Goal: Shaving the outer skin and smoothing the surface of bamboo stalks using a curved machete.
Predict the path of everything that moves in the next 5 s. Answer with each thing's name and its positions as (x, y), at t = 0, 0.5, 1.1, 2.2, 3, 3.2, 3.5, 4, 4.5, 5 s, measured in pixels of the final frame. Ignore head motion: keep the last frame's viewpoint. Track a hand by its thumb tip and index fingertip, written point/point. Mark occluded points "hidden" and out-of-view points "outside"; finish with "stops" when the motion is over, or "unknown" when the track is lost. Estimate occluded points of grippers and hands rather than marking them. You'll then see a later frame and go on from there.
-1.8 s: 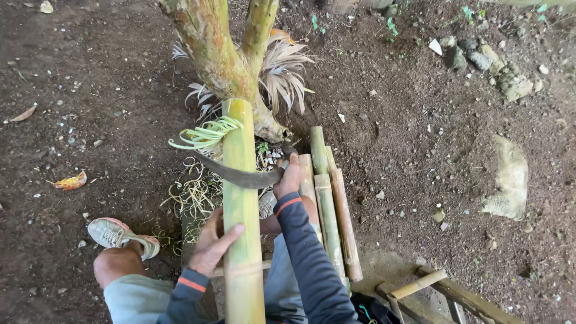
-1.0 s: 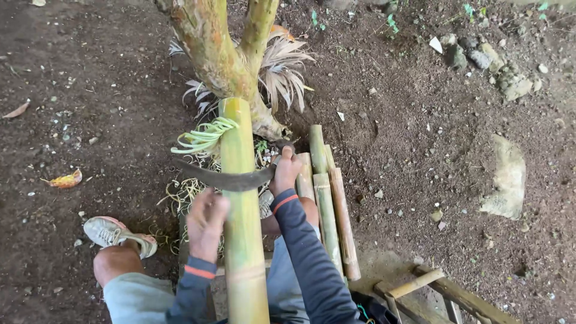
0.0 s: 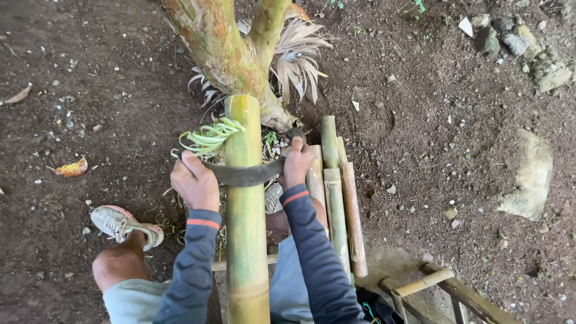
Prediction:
curved machete: (245, 176) (246, 128) (242, 116) (239, 121) (234, 143) (232, 188) (232, 170) (238, 124) (237, 119) (232, 201)
left hand: (188, 153)/(197, 162) (186, 96)/(198, 113) (186, 88)/(189, 102) (178, 98)/(187, 113) (176, 125)/(185, 139) (174, 174)/(190, 189) (176, 159)/(192, 173) (183, 106)/(195, 120) (182, 105)/(184, 115) (180, 188)/(191, 203)
right hand: (298, 137)/(290, 141) (295, 100)/(290, 105) (292, 91)/(287, 98) (287, 87)/(281, 92) (285, 106)/(280, 115) (285, 138)/(281, 143) (285, 123)/(280, 128) (288, 82)/(286, 91) (285, 90)/(282, 99) (286, 147)/(283, 150)

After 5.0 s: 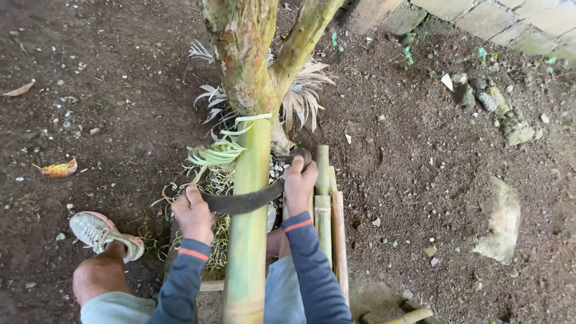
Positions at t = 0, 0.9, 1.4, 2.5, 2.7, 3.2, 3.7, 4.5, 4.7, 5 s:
curved machete: (242, 203) (248, 124) (240, 190) (250, 130) (249, 134) (258, 142) (262, 177) (256, 187) (258, 174) (259, 155)
left hand: (192, 186)/(202, 202) (201, 113)/(199, 120) (191, 175)/(198, 191) (203, 109)/(206, 120) (202, 116)/(205, 128) (232, 241)/(254, 235) (263, 262)/(259, 244) (213, 163)/(224, 172) (211, 147)/(217, 153) (207, 128)/(209, 141)
right hand: (299, 157)/(293, 160) (303, 94)/(304, 104) (296, 144)/(292, 149) (303, 97)/(304, 109) (301, 98)/(303, 110) (310, 120)/(302, 126) (312, 162)/(303, 164) (307, 156)/(301, 161) (307, 148)/(300, 154) (307, 131)/(300, 138)

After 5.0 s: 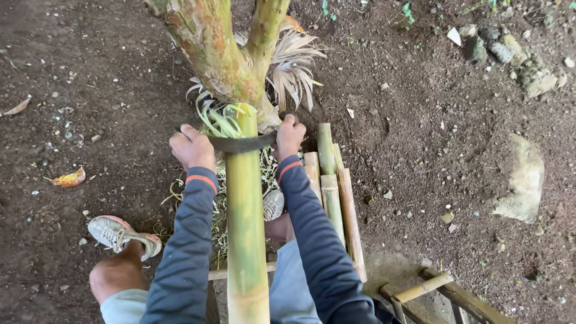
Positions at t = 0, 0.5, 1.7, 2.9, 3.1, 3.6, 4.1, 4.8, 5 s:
curved machete: (243, 145) (242, 126) (233, 198) (236, 112) (235, 110) (237, 185) (237, 134) (233, 201) (239, 185)
left hand: (184, 124)/(190, 137) (183, 100)/(190, 115) (159, 178)/(179, 188) (193, 80)/(197, 94) (187, 79)/(193, 95) (181, 167)/(196, 184) (181, 115)/(186, 124) (174, 184)/(188, 204) (183, 163)/(195, 176)
right hand: (291, 114)/(286, 122) (290, 94)/(282, 101) (302, 154)/(294, 151) (274, 90)/(268, 94) (276, 81)/(272, 89) (291, 136)/(283, 142) (290, 97)/(286, 104) (287, 148)/(283, 150) (291, 145)/(285, 148)

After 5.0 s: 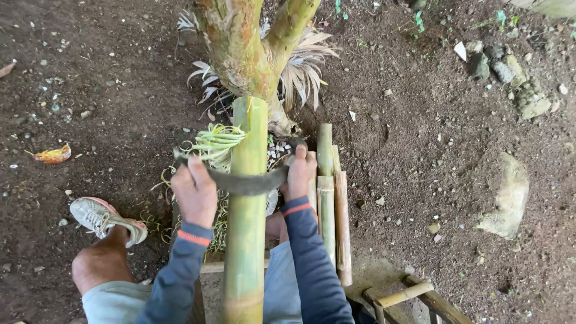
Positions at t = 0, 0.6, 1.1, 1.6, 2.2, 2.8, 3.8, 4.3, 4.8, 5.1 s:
curved machete: (247, 184) (249, 140) (246, 115) (242, 167) (245, 134) (244, 111) (246, 124) (249, 115) (250, 149) (251, 112)
left hand: (193, 159)/(204, 172) (196, 109)/(202, 126) (189, 87)/(190, 102) (186, 150)/(194, 156) (188, 118)/(195, 129) (187, 91)/(191, 103) (197, 112)/(200, 119) (196, 93)/(201, 106) (197, 139)/(207, 150) (198, 98)/(203, 109)
right hand: (302, 146)/(294, 148) (300, 111)/(295, 117) (302, 82)/(297, 88) (302, 124)/(295, 132) (301, 93)/(300, 99) (300, 73)/(298, 85) (302, 79)/(301, 85) (304, 86)/(303, 97) (306, 101)/(306, 106) (306, 69)/(308, 78)

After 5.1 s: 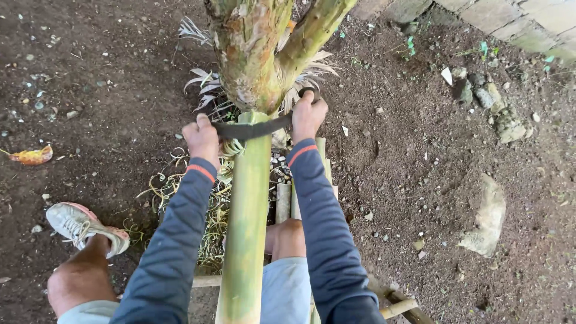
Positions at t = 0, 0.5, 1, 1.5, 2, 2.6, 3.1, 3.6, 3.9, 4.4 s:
curved machete: (253, 131) (243, 177) (249, 159) (251, 127) (252, 130) (253, 200) (224, 258) (249, 213) (263, 180) (289, 166)
thick green bamboo stalk: (248, 220) (248, 220) (248, 220) (248, 220) (248, 220) (248, 220) (242, 233) (237, 242) (236, 237) (234, 231)
left hand: (199, 114)/(204, 125) (188, 155)/(192, 165) (201, 146)/(201, 153) (205, 108)/(204, 116) (204, 108)/(208, 117) (182, 168)/(199, 187) (237, 308)/(245, 280) (233, 315)/(246, 302) (228, 321)/(246, 306) (251, 320)/(240, 288)
right hand: (310, 91)/(310, 100) (304, 140)/(298, 143) (309, 116)/(306, 121) (311, 89)/(311, 97) (313, 96)/(314, 107) (323, 154)/(314, 149) (293, 207)/(283, 205) (307, 197)/(297, 191) (304, 192)/(299, 193) (308, 194)/(306, 192)

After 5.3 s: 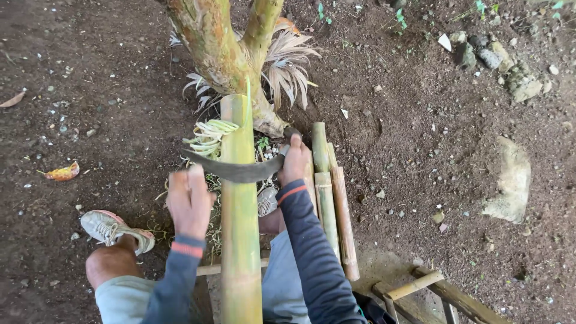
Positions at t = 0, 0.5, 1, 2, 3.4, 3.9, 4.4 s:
curved machete: (245, 173) (242, 142) (238, 140) (232, 113) (234, 112) (233, 153) (230, 161)
left hand: (197, 170)/(198, 179) (184, 113)/(191, 129) (176, 106)/(188, 122) (171, 90)/(174, 104) (174, 83)/(178, 95) (172, 127)/(181, 148) (170, 143)/(181, 158)
right hand: (297, 135)/(289, 135) (286, 116)/(283, 122) (287, 110)/(278, 117) (278, 82)/(274, 92) (282, 77)/(277, 87) (285, 120)/(280, 129) (284, 117)/(279, 122)

